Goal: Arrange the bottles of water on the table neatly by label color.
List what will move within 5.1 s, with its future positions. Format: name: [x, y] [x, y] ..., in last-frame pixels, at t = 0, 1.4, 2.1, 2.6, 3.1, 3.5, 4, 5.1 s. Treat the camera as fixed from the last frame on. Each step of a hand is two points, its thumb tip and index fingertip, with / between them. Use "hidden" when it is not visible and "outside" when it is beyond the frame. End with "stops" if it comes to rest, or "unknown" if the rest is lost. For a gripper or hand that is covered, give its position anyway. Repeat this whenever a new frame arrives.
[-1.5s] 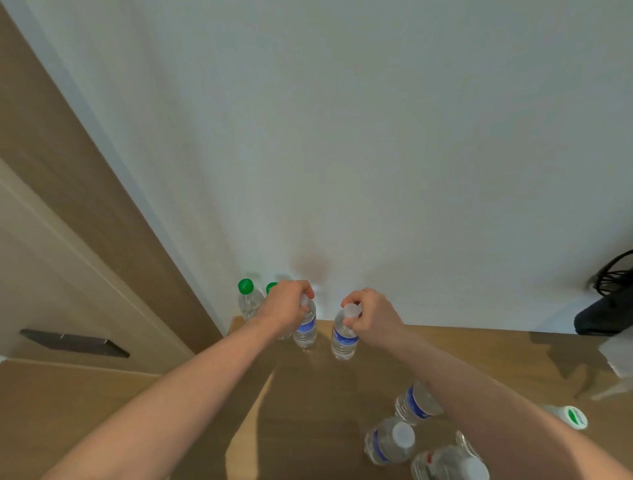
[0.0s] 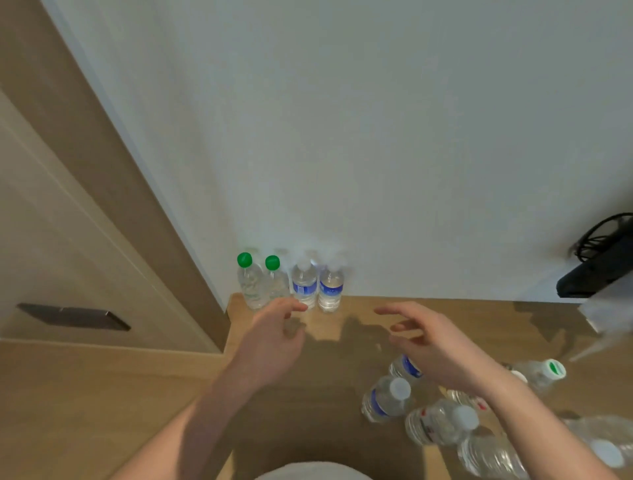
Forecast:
blue-label water bottle: [385, 399] [378, 345] [361, 292] [358, 290] stops
blue-label water bottle: [405, 368] [424, 365] [417, 308] [387, 290] stops
left hand: [301, 326]/[308, 304] [380, 321]/[380, 305] [363, 269]/[362, 260] [360, 267]/[361, 255] [354, 270]/[358, 256] [381, 308]/[386, 293] [474, 412]/[471, 382] [466, 405]/[467, 387]
right hand: [392, 332]/[376, 307] [433, 352]/[427, 336] [432, 289]/[426, 286] [397, 272]/[396, 266] [389, 271]/[387, 262] [446, 284]/[431, 265] [594, 421]/[575, 384] [546, 461]/[528, 428]

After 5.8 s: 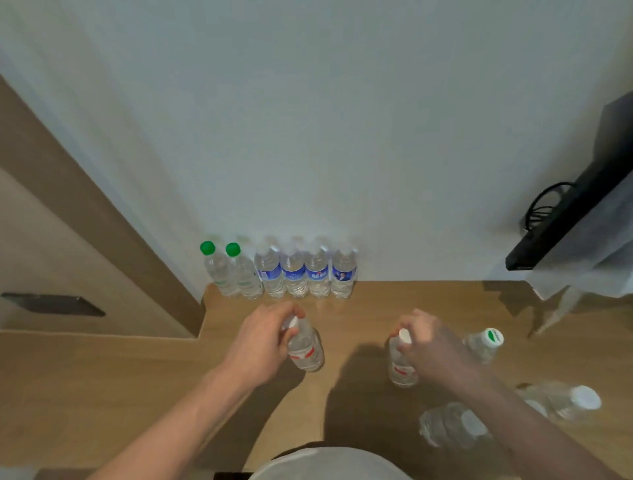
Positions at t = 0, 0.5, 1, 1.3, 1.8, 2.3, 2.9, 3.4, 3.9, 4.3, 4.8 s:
red-label water bottle: [305, 345] [221, 308] [220, 304] [215, 301] [213, 302] [207, 296] stops
red-label water bottle: [402, 360] [301, 319] [255, 305] [244, 299] [237, 298] [231, 291] stops
unlabeled clear water bottle: [450, 426] [450, 426] [450, 426] [450, 426] [450, 426] [450, 426] [450, 426] [464, 427] [438, 401] [399, 385] [288, 323]
unlabeled clear water bottle: [529, 407] [529, 407] [529, 407] [529, 407] [529, 407] [529, 407] [529, 407] [519, 421] [514, 415] [493, 401] [367, 333]
left hand: [295, 328]/[302, 316] [201, 294]/[217, 282] [191, 290]/[210, 274] [185, 280]/[206, 267] [192, 281]/[203, 267] [188, 295]/[198, 269] [390, 395]/[408, 367] [472, 429]/[478, 405] [441, 378]/[431, 361] [403, 372]/[400, 351] [287, 307]/[291, 287]
right hand: [399, 340]/[392, 337] [291, 299]/[283, 292] [240, 285]/[237, 278] [229, 281]/[228, 273] [220, 282]/[221, 269] [244, 312]/[235, 286] [496, 381]/[482, 347] [538, 432]/[517, 395] [518, 412]/[517, 400] [492, 383]/[486, 371] [364, 315]/[356, 302]

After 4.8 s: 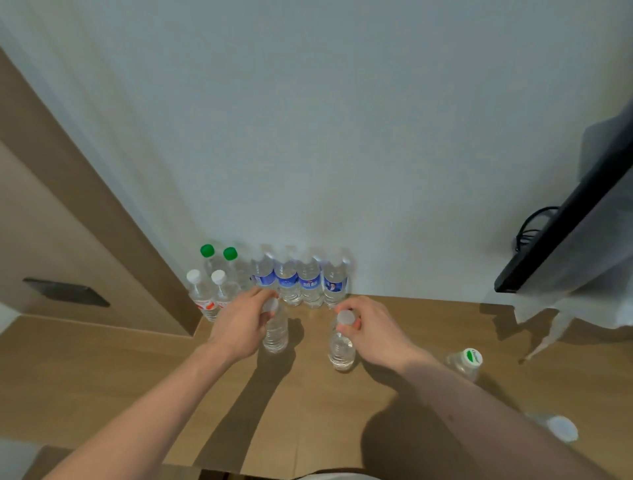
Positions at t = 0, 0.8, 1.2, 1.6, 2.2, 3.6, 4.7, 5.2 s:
unlabeled clear water bottle: [274, 327] [257, 306] [255, 306] [251, 298] stops
unlabeled clear water bottle: [343, 341] [279, 305] [273, 303] [279, 306] stops
unlabeled clear water bottle: [550, 427] [550, 427] [550, 427] [550, 427] [550, 427] [428, 379] [338, 311] [329, 309]
bottle with green-and-white cap: [464, 364] [464, 364] [464, 364] [464, 364] [460, 372] [335, 355] [302, 305] [303, 299]
left hand: [269, 310]/[276, 291] [237, 295]/[250, 279] [237, 292]/[250, 273] [270, 302]/[277, 288] [463, 368]/[478, 337] [341, 338]/[340, 324] [301, 287]/[303, 275] [303, 282]/[306, 273]
right hand: [341, 323]/[335, 310] [274, 288]/[275, 280] [269, 288]/[271, 274] [333, 310]/[320, 296] [546, 427]/[542, 394] [431, 356]/[441, 353] [333, 288]/[331, 286] [336, 292]/[321, 289]

